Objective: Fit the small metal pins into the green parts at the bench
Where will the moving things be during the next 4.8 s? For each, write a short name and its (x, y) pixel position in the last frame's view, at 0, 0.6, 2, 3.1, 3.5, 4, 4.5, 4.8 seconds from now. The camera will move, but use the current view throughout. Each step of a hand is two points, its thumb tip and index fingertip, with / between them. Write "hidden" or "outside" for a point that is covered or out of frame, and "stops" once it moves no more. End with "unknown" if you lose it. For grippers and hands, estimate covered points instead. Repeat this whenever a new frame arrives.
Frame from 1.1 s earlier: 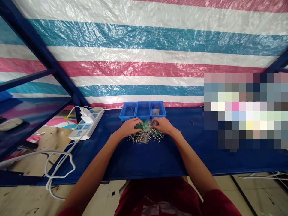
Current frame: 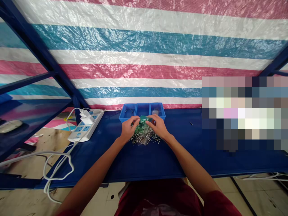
left hand: (139, 120)/(140, 119) (144, 123)/(143, 122) (143, 122)/(141, 120) (145, 122)/(143, 124) (144, 121)/(141, 114) (144, 122)/(144, 120) (143, 121)/(143, 120) (143, 120)/(142, 118)
right hand: (146, 121)/(146, 118) (148, 120)/(154, 125) (151, 120)/(145, 117) (148, 120)/(147, 120) (153, 119)/(146, 115) (148, 120)/(148, 116) (147, 121)/(146, 119) (150, 121)/(144, 116)

